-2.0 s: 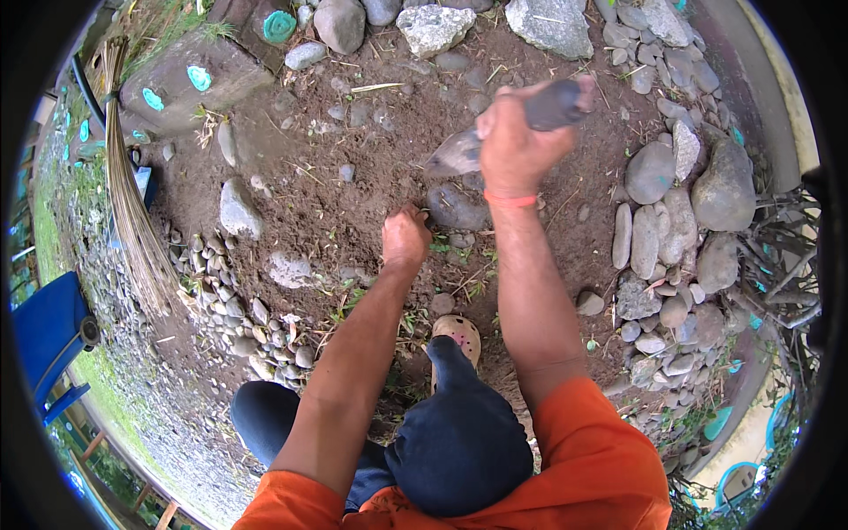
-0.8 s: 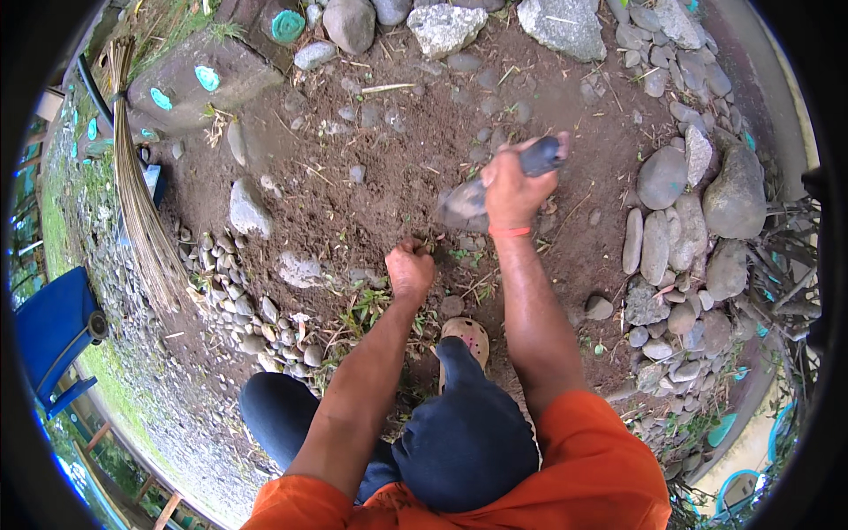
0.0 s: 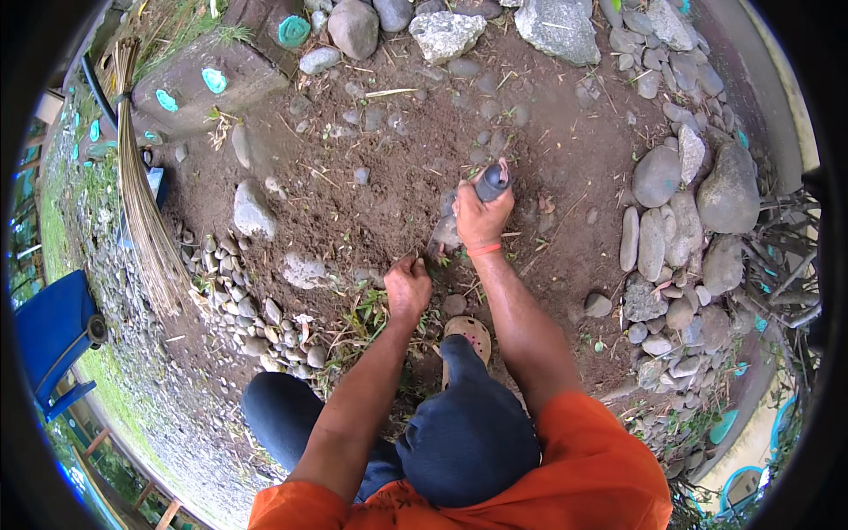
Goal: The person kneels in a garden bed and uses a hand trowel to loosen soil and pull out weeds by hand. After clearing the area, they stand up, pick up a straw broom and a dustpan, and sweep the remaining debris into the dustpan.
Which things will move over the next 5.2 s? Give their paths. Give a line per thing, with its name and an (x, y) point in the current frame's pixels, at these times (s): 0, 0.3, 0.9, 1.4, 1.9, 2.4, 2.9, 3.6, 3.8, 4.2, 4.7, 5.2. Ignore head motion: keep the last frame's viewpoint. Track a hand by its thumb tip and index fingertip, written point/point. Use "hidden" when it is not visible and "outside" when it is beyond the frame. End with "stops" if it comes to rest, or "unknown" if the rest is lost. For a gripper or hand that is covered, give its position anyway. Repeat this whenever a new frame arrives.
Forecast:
hand trowel with dark handle: (470, 205) (468, 230) (500, 244) (459, 327) (557, 317) (562, 244) (557, 261) (525, 259) (569, 260) (576, 225) (563, 223) (567, 232)
bunch of pulled green weeds: (364, 315) (364, 315) (364, 315) (394, 320) (404, 377) (414, 378) stops
left hand: (417, 259)/(414, 258) (422, 262)/(417, 257) (404, 343)/(409, 333) (400, 334)/(400, 307) (417, 359)/(417, 336) (478, 291)/(466, 273) (472, 285)/(465, 286) (431, 348)/(418, 337) (433, 337)/(420, 324) (446, 296)/(440, 293) (436, 334)/(426, 305) (442, 330)/(438, 300)
right hand: (469, 176)/(481, 163) (467, 199)/(477, 196) (490, 223)/(500, 226) (449, 327)/(459, 321) (566, 295)/(578, 297) (566, 225)/(571, 230) (584, 236)/(588, 241) (530, 238)/(533, 242) (585, 238)/(589, 243) (578, 204)/(586, 206) (572, 198)/(576, 203) (571, 210)/(580, 214)

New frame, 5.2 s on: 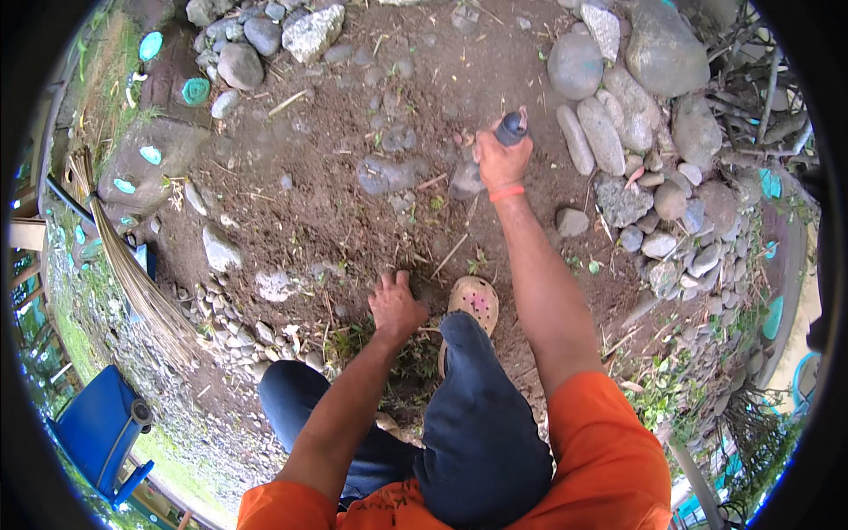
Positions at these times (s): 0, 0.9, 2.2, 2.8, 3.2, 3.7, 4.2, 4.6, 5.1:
hand trowel with dark handle: (489, 154) (493, 153) (501, 334) (498, 375) (431, 378) (499, 373) (523, 310) (479, 313) (552, 345)
bunch of pulled green weeds: (408, 358) (408, 358) (408, 358) (407, 348) (401, 366) (401, 366) (401, 366) (401, 366) (411, 377)
left hand: (417, 300)/(404, 273) (436, 214)/(433, 213) (321, 321)/(332, 310) (369, 381)/(374, 350) (338, 364)/(344, 342) (423, 318)/(427, 293) (392, 307)/(393, 300) (397, 346)/(394, 329) (403, 386)/(405, 367)
right hand: (484, 131)/(493, 131) (504, 121)/(512, 120) (475, 327)/(500, 320) (518, 390)/(524, 375) (446, 393)/(442, 375) (509, 373)/(512, 367) (542, 290)/(544, 297) (485, 289)/(493, 294) (582, 319)/(583, 326)

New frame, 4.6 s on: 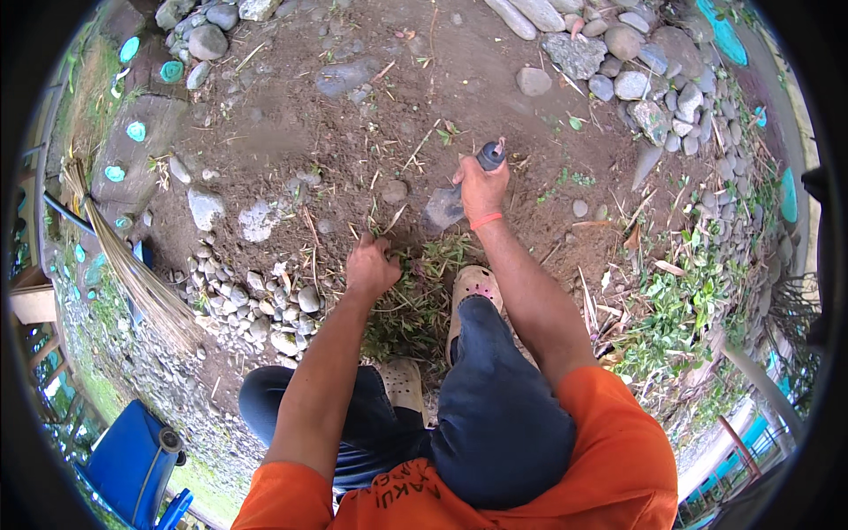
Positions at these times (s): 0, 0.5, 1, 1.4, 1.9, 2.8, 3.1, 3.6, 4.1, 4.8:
hand trowel with dark handle: (466, 185) (554, 188) (521, 171) (502, 201) (521, 199) (493, 201) (501, 216) (485, 198) (483, 243) (498, 157)
bunch of pulled green weeds: (413, 302) (415, 288) (431, 297) (455, 296) stops
left hand: (394, 263)/(389, 248) (412, 313)/(411, 292) (437, 265)/(416, 249) (438, 264)/(423, 243) (444, 254)/(440, 238) (434, 259)/(424, 252) (434, 258)/(420, 250) (429, 267)/(415, 254) (440, 267)/(425, 246) (430, 277)/(436, 269)
right hand: (465, 157)/(473, 159) (574, 146)/(579, 156) (538, 139)/(545, 143) (521, 171)/(526, 171) (545, 168)/(554, 174) (505, 173)/(510, 177) (526, 185)/(530, 187) (490, 167)/(499, 170) (482, 222)/(494, 226) (488, 139)/(496, 142)

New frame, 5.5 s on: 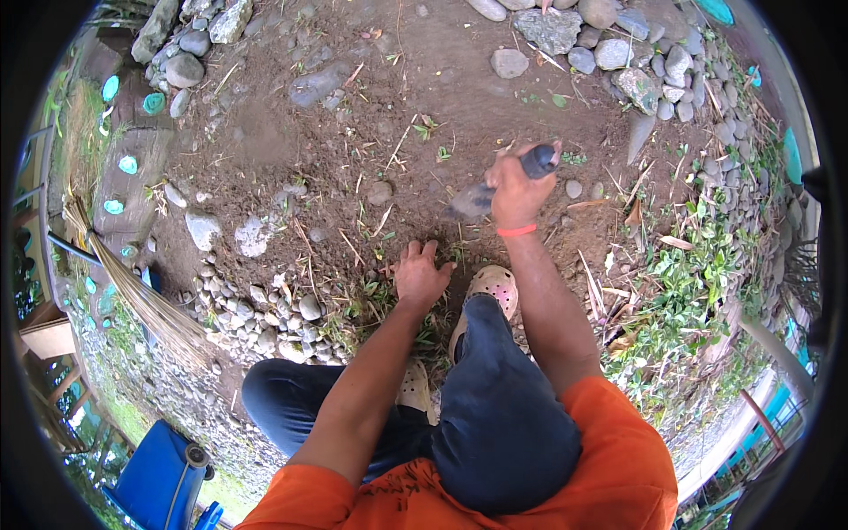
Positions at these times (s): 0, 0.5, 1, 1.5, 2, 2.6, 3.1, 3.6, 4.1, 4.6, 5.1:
hand trowel with dark handle: (501, 185) (513, 198) (476, 221) (514, 176) (467, 210) (467, 209) (465, 208) (478, 217) (438, 225) (427, 227) (394, 226)
left hand: (444, 266)/(431, 242) (405, 285)/(406, 269) (383, 294)/(384, 279) (430, 265)/(411, 254) (421, 259)/(417, 258) (421, 259)/(417, 264) (422, 258)/(418, 266) (415, 261)/(412, 269) (377, 321)/(372, 318) (350, 311)/(347, 306) (369, 311)/(367, 298)
right hand: (501, 154)/(512, 164) (524, 161)/(533, 168) (490, 178)/(503, 179) (524, 144)/(533, 148) (492, 160)/(500, 164) (474, 178)/(480, 179) (477, 172)/(485, 174) (510, 172)/(515, 175) (436, 189)/(448, 188) (416, 206)/(426, 206) (403, 226)/(409, 211)

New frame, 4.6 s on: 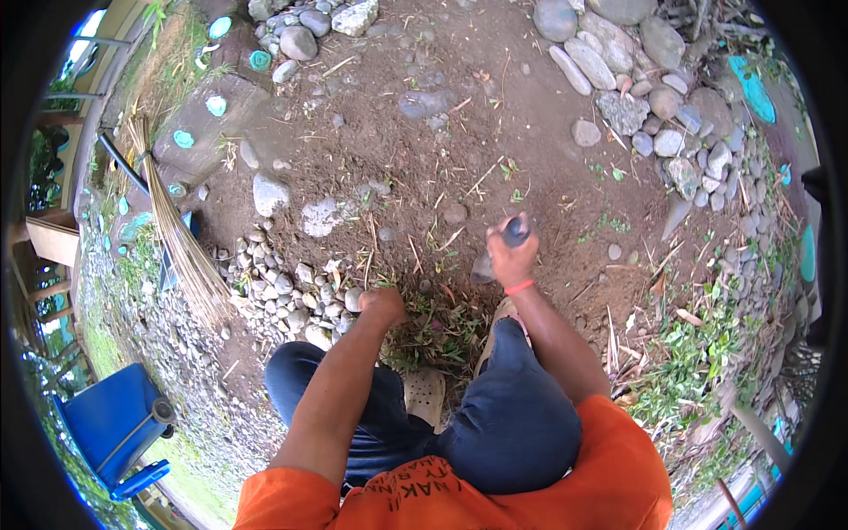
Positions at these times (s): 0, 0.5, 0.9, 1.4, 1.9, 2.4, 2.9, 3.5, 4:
hand trowel with dark handle: (500, 249) (494, 229) (446, 343) (458, 388) (281, 404) (269, 343) stops
left hand: (393, 313)/(388, 309) (422, 313)/(421, 302) (408, 344)/(410, 332) (274, 390)/(281, 374) (213, 370)/(222, 361) (269, 286)/(262, 266) (284, 321)/(289, 314) (263, 263)/(254, 257) (255, 256)/(258, 258)
right hand: (489, 232)/(497, 234) (488, 240)/(496, 229) (470, 325)/(469, 304) (523, 368)/(528, 345) (379, 405)/(393, 386) (340, 326)/(342, 297) (297, 238)/(308, 232) (279, 244)/(273, 233) (292, 211)/(300, 191)

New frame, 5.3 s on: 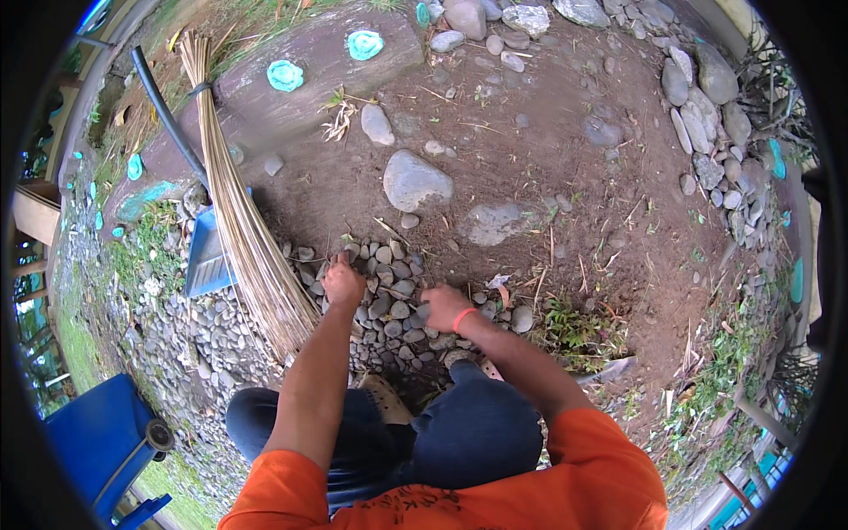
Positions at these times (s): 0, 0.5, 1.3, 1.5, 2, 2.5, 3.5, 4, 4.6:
left hand: (358, 271)/(345, 250) (352, 274)/(342, 244) (371, 239)/(356, 226) (374, 133)/(357, 133) (386, 264)/(380, 242) (385, 262)/(380, 247) (400, 310)/(385, 290) (405, 318)/(394, 291) (403, 326)/(406, 304)
right hand: (431, 318)/(428, 300) (457, 213)/(464, 195) (444, 341)/(440, 325) (445, 340)/(442, 330) (454, 341)/(448, 334) (464, 175)/(477, 148) (410, 256)/(403, 248) (396, 259)/(388, 255) (409, 276)/(397, 252)

